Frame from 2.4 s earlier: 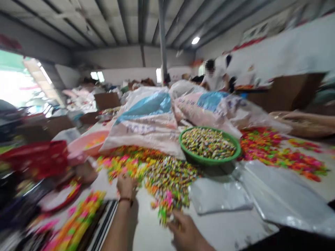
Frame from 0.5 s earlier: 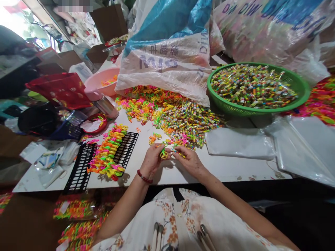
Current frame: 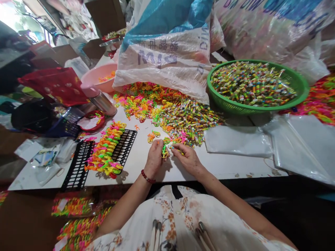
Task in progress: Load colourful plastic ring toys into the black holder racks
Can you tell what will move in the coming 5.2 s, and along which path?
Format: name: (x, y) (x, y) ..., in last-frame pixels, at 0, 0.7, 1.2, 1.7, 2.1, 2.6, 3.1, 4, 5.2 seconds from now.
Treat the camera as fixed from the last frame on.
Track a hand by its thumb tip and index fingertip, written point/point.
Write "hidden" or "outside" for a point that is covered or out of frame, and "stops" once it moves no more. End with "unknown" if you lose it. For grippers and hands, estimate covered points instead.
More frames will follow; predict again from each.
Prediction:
green ring toy: (166, 150) (167, 149) (166, 151) (166, 150) (166, 159) stops
orange ring toy: (152, 137) (152, 137) (152, 137) (153, 137) (155, 137) (164, 148) (163, 149) (166, 142) hidden
right hand: (173, 149)/(170, 148) (173, 152)/(170, 148) (172, 153)/(169, 150) (176, 153)/(173, 148) (176, 143)/(175, 149) (169, 145)/(168, 143) (169, 151)/(166, 147) (169, 136)/(171, 138) (175, 140)/(173, 141)

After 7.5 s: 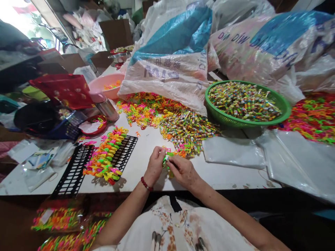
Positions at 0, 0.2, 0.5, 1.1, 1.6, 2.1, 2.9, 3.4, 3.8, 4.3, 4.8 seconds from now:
green ring toy with striped stem: (166, 160) (165, 159) (156, 151) stops
yellow ring toy: hidden hidden hidden hidden hidden hidden hidden hidden hidden (153, 124) (170, 144)
striped toy stem: hidden hidden hidden hidden hidden hidden hidden (195, 147) (191, 153) (195, 157) (199, 154)
left hand: (167, 149)/(165, 154) (162, 148)/(161, 152) (155, 148)/(153, 143) (152, 133)/(152, 134) (181, 155)/(181, 155) (188, 153)/(183, 155) (158, 128)/(157, 131) (153, 125)/(150, 123) (156, 126)/(157, 124) (153, 118)/(151, 122) (169, 141)/(164, 138)
right hand: (168, 163)/(167, 168) (168, 161)/(166, 162) (183, 148)/(180, 147) (198, 151)/(196, 149) (192, 152)/(194, 149) (197, 165)/(198, 164) (193, 148)/(192, 147) (192, 145)/(192, 149) (186, 156)/(186, 159) (185, 158)/(187, 158) (187, 151)/(184, 150)

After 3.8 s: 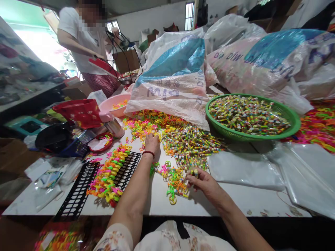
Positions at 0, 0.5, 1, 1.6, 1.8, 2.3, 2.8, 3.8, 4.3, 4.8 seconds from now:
yellow ring toy: hidden (155, 140) (171, 162) (173, 170) (169, 174) (173, 177) (172, 177) (177, 173) hidden hidden
striped toy stem: (194, 172) (198, 177) (202, 174) (186, 186) (194, 178) (192, 179) (193, 183) (196, 181) (194, 173) (195, 172)
left hand: (159, 142)/(159, 140) (154, 135)/(153, 139) (170, 159)/(166, 156) (172, 163)/(172, 163) (168, 162)/(167, 164) (171, 163)/(172, 167) (175, 165)/(173, 171) (151, 144)/(150, 144) (164, 159)/(162, 157) (153, 144)/(148, 143)
right hand: (188, 176)/(188, 179) (187, 179)/(190, 178) (189, 171)/(186, 169) (181, 177)/(175, 167) (182, 173)/(179, 169) (179, 174)/(177, 171) (180, 178)/(175, 173) (185, 178)/(183, 178) (182, 169)/(180, 163) (185, 165)/(184, 162)

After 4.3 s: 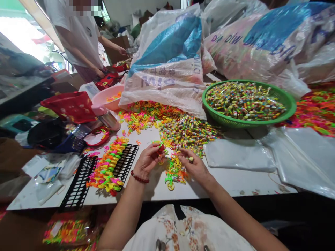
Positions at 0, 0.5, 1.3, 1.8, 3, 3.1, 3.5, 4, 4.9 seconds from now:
red ring toy: hidden hidden (172, 153) (172, 159) (162, 170) (161, 170) (132, 170) (120, 173) (121, 174)
striped toy stem: (191, 160) (192, 158) (181, 162) hidden hidden hidden hidden hidden hidden
left hand: (161, 148)/(159, 146) (149, 134)/(145, 134) (169, 150)/(167, 153) unknown
right hand: (178, 157)/(178, 151) (182, 152)/(181, 150) (175, 163)/(176, 166) (175, 163)/(174, 161) (164, 177)/(163, 175) (164, 177)/(162, 175) (128, 179)/(133, 178) (114, 179)/(117, 179) (120, 180)/(121, 181)

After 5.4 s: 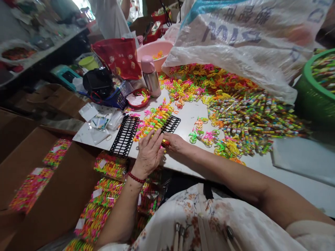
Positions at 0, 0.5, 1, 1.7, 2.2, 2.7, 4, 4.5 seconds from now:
black holder rack with colourful toys: (160, 123) (160, 123) (160, 123) (160, 123) (160, 123) (160, 123) (170, 133) (175, 131)
red ring toy: (165, 143) (164, 142) (164, 145) (163, 144) (165, 141) hidden (174, 155) hidden
bunch of yellow ring toys: hidden hidden hidden hidden hidden (234, 148) (234, 148) (200, 143)
left hand: (163, 148)/(164, 134) (162, 149)/(163, 136) (161, 150)/(163, 136) (161, 150)/(161, 135) (159, 150)/(158, 133) (158, 149)/(153, 132) (175, 156)/(177, 148) (177, 149)/(177, 134)

